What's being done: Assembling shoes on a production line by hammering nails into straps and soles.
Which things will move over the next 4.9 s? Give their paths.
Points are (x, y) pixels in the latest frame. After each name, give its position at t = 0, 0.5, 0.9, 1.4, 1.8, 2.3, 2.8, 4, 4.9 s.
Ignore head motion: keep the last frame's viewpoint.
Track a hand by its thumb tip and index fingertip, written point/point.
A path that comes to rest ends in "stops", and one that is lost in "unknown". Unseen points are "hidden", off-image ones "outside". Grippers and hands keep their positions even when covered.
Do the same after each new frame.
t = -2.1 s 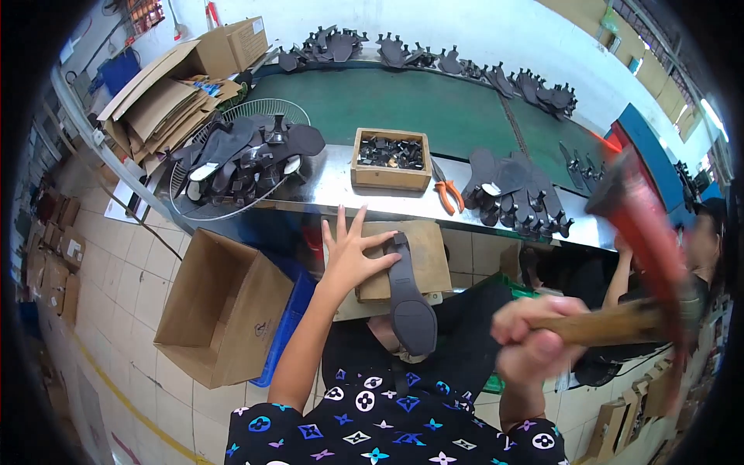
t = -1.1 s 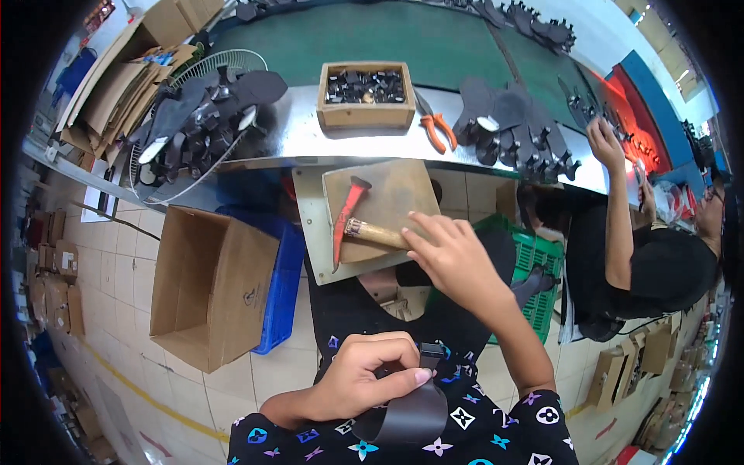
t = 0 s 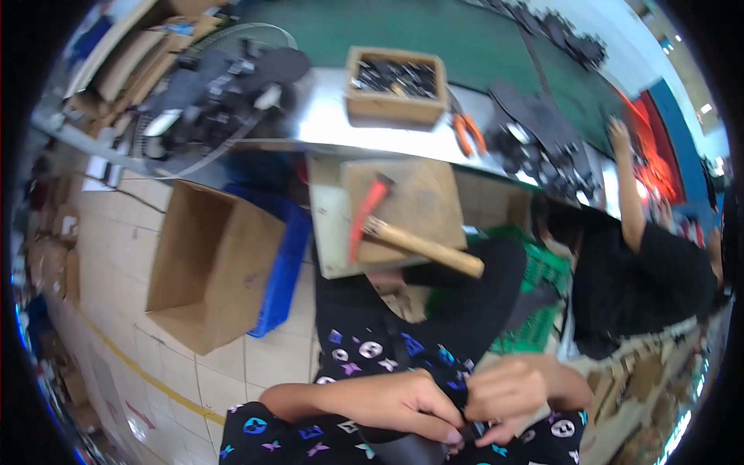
red-headed hammer with wooden handle: (393, 235) (393, 235) (393, 235) (410, 251) (420, 261) (535, 320) (503, 214) (382, 179) (434, 206)
black high-heel shoe sole: (416, 446) (382, 353) (165, 73) (191, 81) stops
black high-heel shoe sole: hidden hidden (556, 132) (413, 138) (342, 253) (377, 238) (377, 238) (394, 258) (396, 257)
left hand: (454, 438)/(458, 440) (406, 326)/(408, 322) (112, 131)/(93, 148) (356, 172)/(355, 127) (343, 184)/(311, 144) (384, 75)/(384, 71) (428, 146)/(436, 135) (390, 192)/(383, 167) (396, 208)/(340, 137)
right hand: (476, 437)/(464, 414) (478, 333)/(470, 288) (552, 151)/(561, 146) (464, 124)/(427, 131) (446, 286)/(458, 257) (521, 317)/(516, 323) (487, 223)/(496, 195) (403, 197)/(394, 172) (445, 243)/(456, 197)

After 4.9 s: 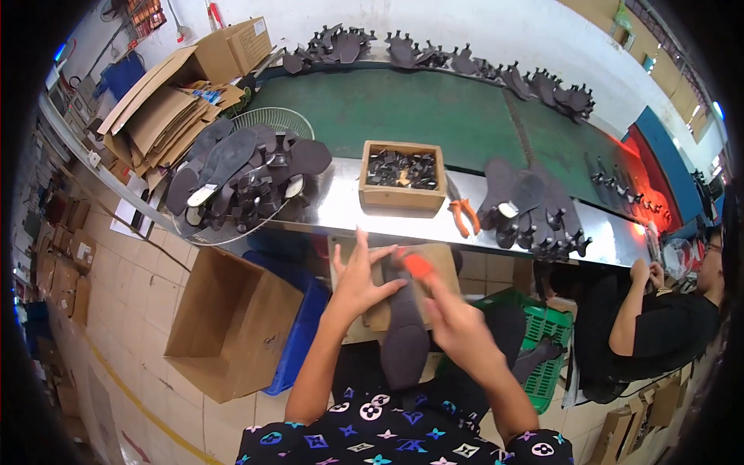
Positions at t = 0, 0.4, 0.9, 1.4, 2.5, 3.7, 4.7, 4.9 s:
red-headed hammer with wooden handle: (430, 285) (431, 292) (412, 297) (412, 297) (412, 297) (509, 357) (524, 269) (511, 298)
black high-heel shoe sole: (403, 325) (402, 333) (415, 435) outside hidden hidden hidden hidden
black high-heel shoe sole: (523, 194) (523, 194) (523, 194) (523, 194) (500, 191) (399, 284) stops
small black heel tip with pin: hidden hidden hidden hidden hidden hidden (449, 249) (455, 283)
left hand: (403, 284)/(355, 224) (392, 286)/(392, 259) (433, 404)/(435, 405) (433, 456)/(441, 451) (417, 243)/(396, 174) (390, 166)/(389, 161) (435, 241)/(443, 244) (443, 287)/(457, 284)
right hand: (439, 313)/(446, 277) (432, 303)/(434, 266) (433, 356)/(417, 334) (455, 443)/(450, 423) (510, 185)/(504, 174) (490, 355)/(491, 346) (478, 269)/(480, 244) (454, 295)/(459, 268)

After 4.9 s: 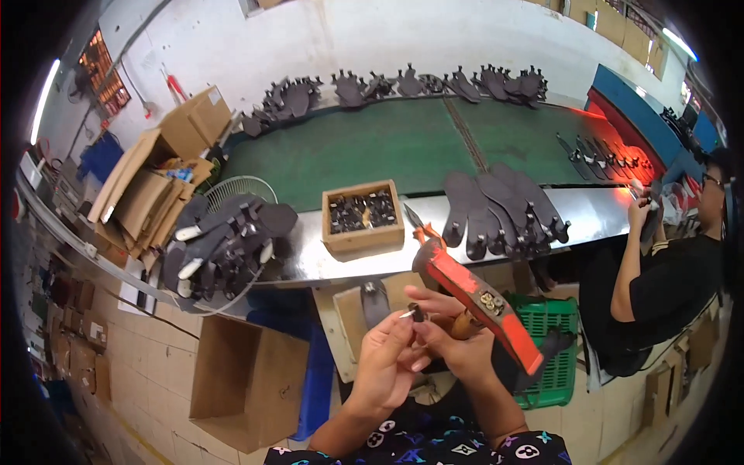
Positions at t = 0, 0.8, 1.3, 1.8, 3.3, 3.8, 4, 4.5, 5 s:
red-headed hammer with wooden handle: (474, 316) (444, 318) (441, 317) (446, 322) (399, 297) (406, 281) (415, 312) (413, 305) (513, 319)
black high-heel shoe sole: (377, 316) (377, 316) (377, 316) (377, 316) (392, 354) stops
small black heel tip with pin: (415, 313) (406, 336) (401, 348) (409, 338) (381, 303) stops
left hand: (403, 319)/(418, 313) (394, 346)/(388, 338) (392, 344)/(390, 339) (411, 347)/(402, 336) (385, 312)/(378, 299) (385, 310)/(382, 295) (386, 313)/(383, 299) (388, 318)/(364, 278) (393, 325)/(367, 280)
right hand: (417, 324)/(417, 298) (410, 343)/(409, 339) (407, 345)/(409, 341) (415, 342)/(409, 336) (393, 310)/(386, 293) (402, 306)/(402, 284) (414, 333)/(410, 303) (415, 330)/(409, 294) (449, 337)/(446, 296)

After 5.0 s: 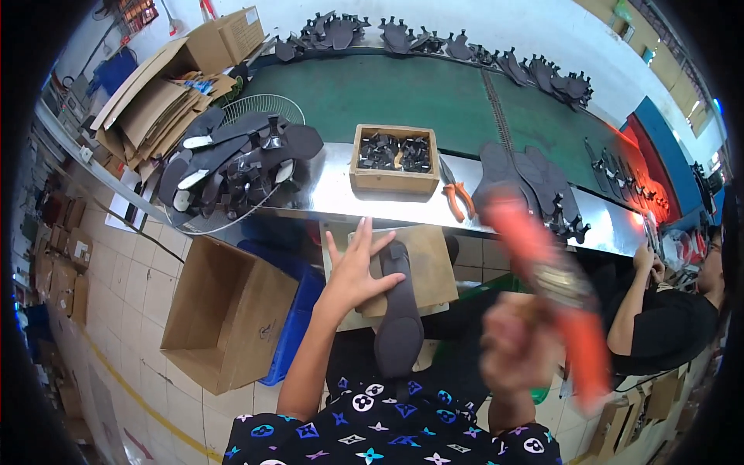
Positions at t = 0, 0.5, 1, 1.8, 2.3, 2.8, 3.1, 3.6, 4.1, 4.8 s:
red-headed hammer with wooden handle: (544, 296) (414, 270) (408, 293) (408, 293) (408, 293) (400, 292) (457, 304) (547, 362) (534, 328) (535, 316)
black high-heel shoe sole: (399, 312) (410, 382) (390, 437) (360, 357) (241, 156) hidden hidden hidden hidden hidden
black high-heel shoe sole: hidden hidden hidden hidden (521, 179) (327, 276) (378, 308) (394, 276) stops
black shoe sole with white heel patch: hidden hidden hidden hidden (489, 166) (464, 157) stops
small black heel tip with pin: (396, 250) (419, 336) (457, 408) hidden hidden hidden hidden hidden hidden hidden
left hand: (402, 279)/(383, 227) (415, 356)/(426, 342) (436, 422)/(445, 434) (357, 322)/(370, 314) (204, 213)/(168, 200) (400, 279)/(359, 227) (373, 255)/(349, 223) (394, 141)/(394, 136) (428, 171)/(428, 182) (454, 327)/(450, 326)
right hand: (479, 301)/(485, 257) (431, 291)/(426, 256) (460, 415)/(446, 394) (462, 316)/(458, 289) (516, 172)/(519, 178) (444, 324)/(430, 234) (478, 330)/(486, 306) (536, 359)/(529, 363) (520, 325)/(518, 320) (466, 333)/(470, 314)

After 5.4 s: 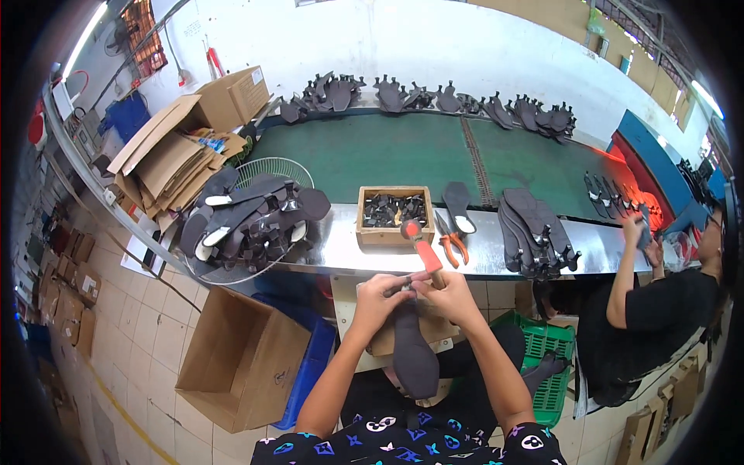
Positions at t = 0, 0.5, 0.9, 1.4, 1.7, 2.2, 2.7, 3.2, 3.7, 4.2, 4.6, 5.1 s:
red-headed hammer with wooden handle: (431, 265) (408, 293) (438, 314) (429, 309) (422, 321) (403, 329) (409, 330) (409, 330) (409, 330) (409, 330) (409, 330) (475, 372)
black high-heel shoe sole: (412, 343) (416, 350) (415, 349) (416, 348) (419, 354) (413, 433) (400, 456) outside outside (391, 411) (236, 198) (236, 198)
black high-heel shoe sole: hidden hidden hidden hidden hidden hidden hidden hidden hidden hidden (547, 222) (369, 311)
small black heel tip with pin: (407, 287) hidden hidden hidden hidden (436, 382) (458, 436) (460, 457) hidden hidden hidden hidden
left hand: (411, 294)/(406, 279) (408, 305)/(404, 292) (408, 305)/(409, 291) (409, 323)/(370, 269) (408, 318)/(402, 285) (433, 401)/(440, 403) (438, 440)/(430, 447) outside (427, 447)/(432, 440) (406, 397)/(420, 391) (155, 232)/(152, 217) (379, 304)/(358, 263)
right hand: (415, 285)/(414, 277) (417, 302)/(413, 290) (438, 342)/(445, 304) (439, 342)/(437, 313) (438, 347)/(438, 312) (428, 337)/(410, 321) (464, 441)/(453, 424) (454, 458)/(453, 438) (442, 431)/(427, 409) (446, 369)/(443, 344) (536, 220)/(546, 218) (415, 344)/(369, 295)

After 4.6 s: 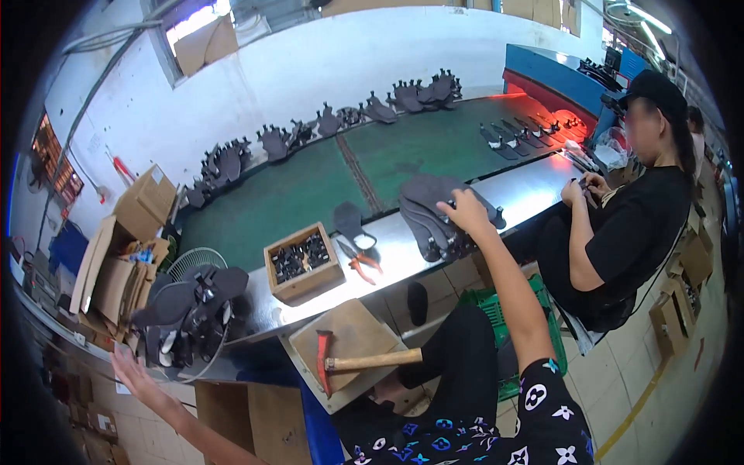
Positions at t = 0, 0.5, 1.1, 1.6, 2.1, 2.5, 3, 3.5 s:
red-headed hammer with wooden handle: (350, 363) (438, 372) (519, 371) (495, 340) (429, 317) (354, 293) (338, 287) (325, 333)
black high-heel shoe sole: (448, 200) (254, 377) (335, 362) (333, 366) (333, 366) (333, 366) (351, 375) (362, 382)
left hand: (118, 361)/(114, 349) (287, 360)/(260, 332) (322, 318)/(292, 297) (310, 251)/(306, 250) (304, 248)/(299, 248) (324, 331)/(328, 324) (338, 329)/(331, 320) (339, 342)/(330, 331)
right hand: (441, 202)/(452, 194) (303, 392)/(264, 360) (504, 388)/(505, 381) (474, 351)/(471, 348) (405, 330)/(397, 323) (338, 327)/(339, 318) (333, 314)/(337, 311) (340, 330)/(330, 321)

